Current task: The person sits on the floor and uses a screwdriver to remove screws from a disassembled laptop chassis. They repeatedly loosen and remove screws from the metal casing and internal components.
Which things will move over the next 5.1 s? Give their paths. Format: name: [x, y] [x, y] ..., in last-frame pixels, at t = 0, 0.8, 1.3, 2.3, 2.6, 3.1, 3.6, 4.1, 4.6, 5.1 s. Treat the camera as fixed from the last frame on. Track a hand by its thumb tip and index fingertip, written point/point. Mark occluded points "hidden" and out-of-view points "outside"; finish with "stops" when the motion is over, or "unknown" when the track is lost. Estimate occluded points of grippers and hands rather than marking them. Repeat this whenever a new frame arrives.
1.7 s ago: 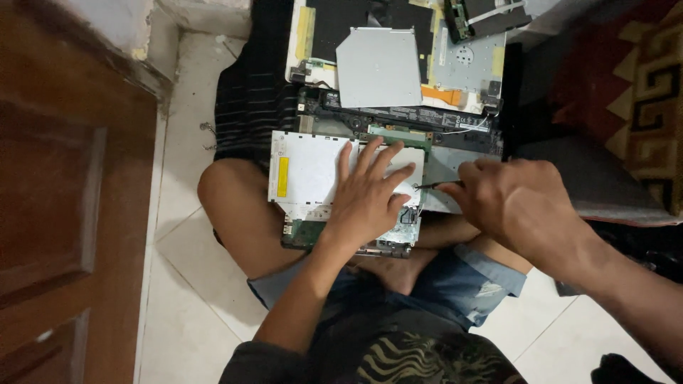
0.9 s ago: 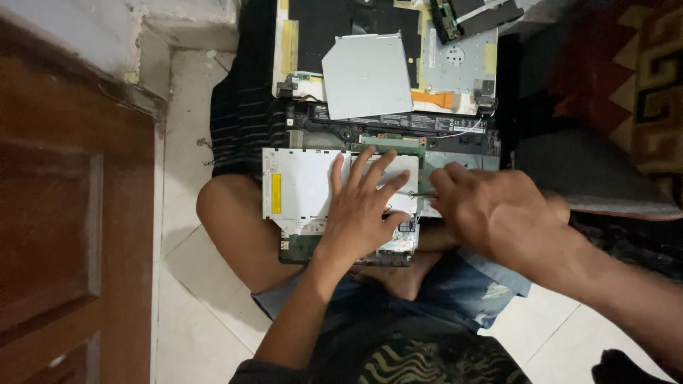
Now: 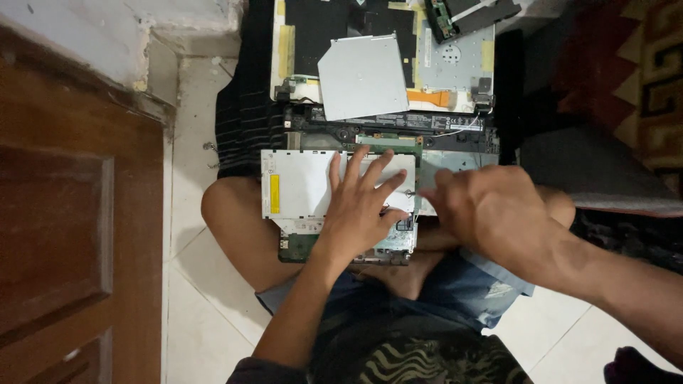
black precision screwdriver: [423, 193] [496, 242] [482, 236] [487, 261] [492, 267] [486, 270] [484, 258] [486, 257] [481, 268] [469, 264]
left hand: [407, 213]/[406, 175] [406, 212]/[425, 178] [414, 204]/[417, 181] [439, 227]/[441, 232] [440, 234]/[442, 240] [429, 242]/[430, 251] [427, 221]/[435, 232] [431, 224]/[436, 234] [438, 240]/[437, 249] [428, 244]/[418, 248]
right hand: [420, 199]/[461, 196] [506, 254]/[512, 247] [489, 244]/[492, 239] [494, 271]/[500, 264] [496, 279]/[503, 269] [493, 280]/[500, 269] [494, 266]/[504, 261] [501, 269]/[510, 263] [480, 280]/[488, 272] [473, 280]/[480, 269]

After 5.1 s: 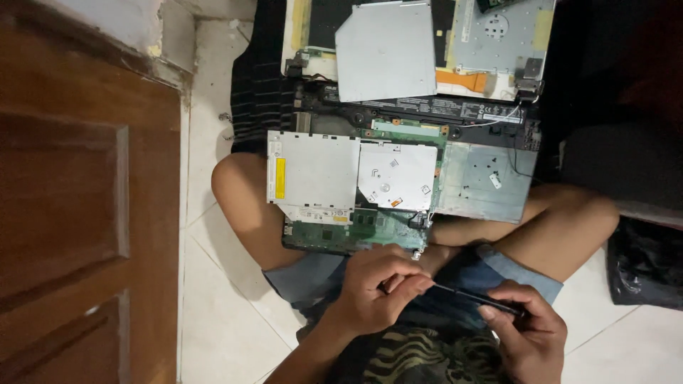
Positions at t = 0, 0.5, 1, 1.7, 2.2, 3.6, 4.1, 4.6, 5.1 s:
black precision screwdriver: [478, 298] [495, 261] [427, 211] [409, 209] [398, 209] [408, 204] [487, 198] [505, 237] [500, 235]
left hand: [431, 280]/[420, 281] [370, 208]/[369, 189] [379, 188]/[381, 157] [378, 190]/[382, 160] [376, 187]/[381, 158] [377, 197]/[382, 158] [381, 190]/[379, 156] [391, 183]/[382, 156] [399, 183]/[397, 152]
right hand: [482, 308]/[492, 296] [490, 271]/[498, 260] [425, 225]/[434, 208] [417, 226]/[416, 212] [409, 220]/[430, 238] [409, 220]/[439, 228] [512, 210]/[521, 204] [514, 255]/[515, 255] [509, 254]/[511, 252]

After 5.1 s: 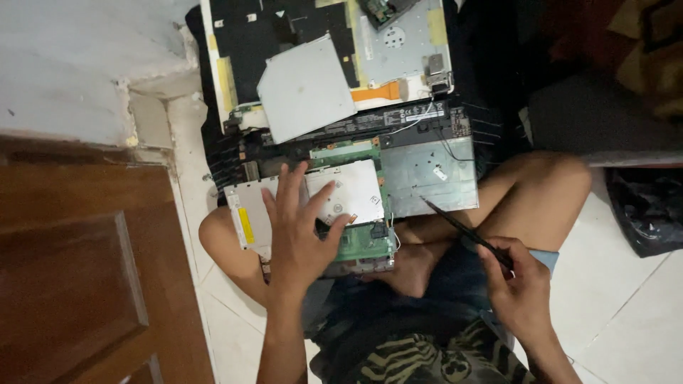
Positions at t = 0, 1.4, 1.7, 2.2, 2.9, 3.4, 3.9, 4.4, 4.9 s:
black precision screwdriver: [470, 234] [463, 281] [464, 283] [465, 288] [464, 285] [465, 285] [458, 288] [455, 285] [445, 278]
left hand: [347, 214]/[336, 186] [401, 260]/[406, 255] [401, 265]/[406, 257] [404, 262]/[406, 258] [406, 258]/[406, 253] [406, 258]/[403, 252] [406, 265]/[400, 262] [404, 267]/[395, 262] [397, 265]/[389, 254]
right hand: [482, 250]/[485, 247] [483, 295]/[482, 283] [484, 300]/[487, 285] [480, 304]/[492, 287] [481, 298]/[483, 289] [485, 300]/[485, 290] [475, 301]/[476, 292] [458, 296]/[467, 286] [456, 287]/[463, 279]

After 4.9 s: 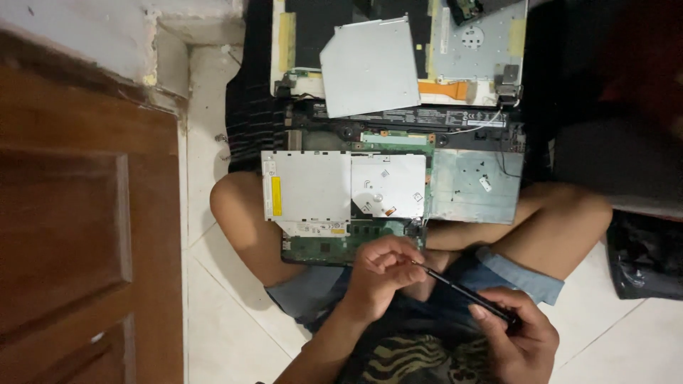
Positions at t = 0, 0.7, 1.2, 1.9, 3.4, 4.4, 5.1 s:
black precision screwdriver: [468, 294] [453, 181] [429, 160] [418, 160] [418, 151] stops
left hand: [425, 274]/[418, 261] [383, 171]/[374, 152] [382, 170]/[377, 152] [383, 173]/[379, 154] stops
right hand: [473, 305]/[481, 298] [468, 198]/[469, 180] [442, 168]/[441, 157] [424, 171]/[430, 161] [442, 165]/[435, 150] [417, 163]/[447, 159] [418, 165]/[459, 159]

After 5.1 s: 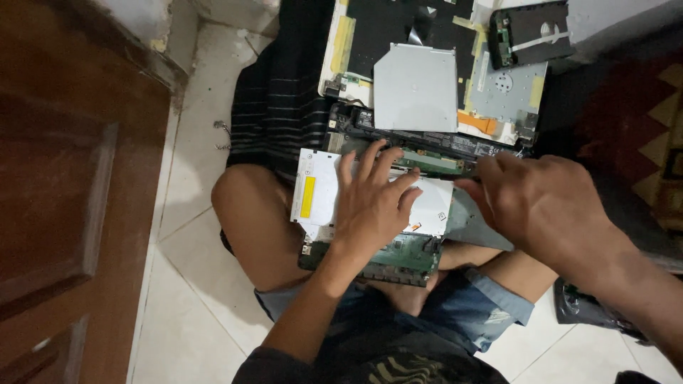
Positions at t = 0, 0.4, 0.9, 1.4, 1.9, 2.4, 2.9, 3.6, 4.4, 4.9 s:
black precision screwdriver: [463, 177] [454, 174] [457, 169] [447, 175] [462, 174] [469, 179] [463, 177] [462, 175] [456, 176] [467, 178]
right hand: [461, 190]/[499, 191] [463, 184]/[464, 167] [458, 174]/[492, 173] [475, 187]/[458, 176] [463, 182]/[496, 177] [464, 195]/[468, 161] [469, 188]/[484, 178] [470, 188]/[493, 176] [456, 185]/[490, 192] [466, 195]/[484, 172]

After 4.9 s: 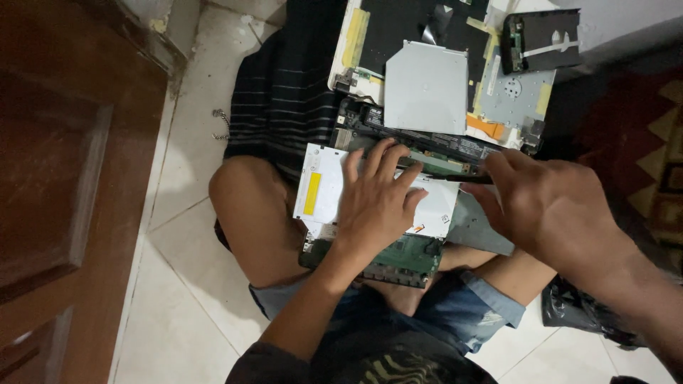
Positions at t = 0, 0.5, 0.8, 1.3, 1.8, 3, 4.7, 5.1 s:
black precision screwdriver: [472, 179] [466, 178] [476, 176] [474, 176] [479, 182] [479, 188] [485, 252] [450, 191]
left hand: [423, 191]/[419, 167] [424, 191]/[418, 167] [426, 192]/[420, 170] [426, 191]/[420, 169] [436, 212]/[422, 168] [429, 209]/[414, 166] [403, 199]/[399, 169] [404, 199]/[397, 160]
right hand: [470, 197]/[490, 174] [457, 185]/[506, 201] [475, 187]/[482, 153] [465, 185]/[506, 180] [486, 199]/[524, 197] [493, 204]/[510, 187] [500, 275]/[522, 264] [462, 203]/[474, 191]

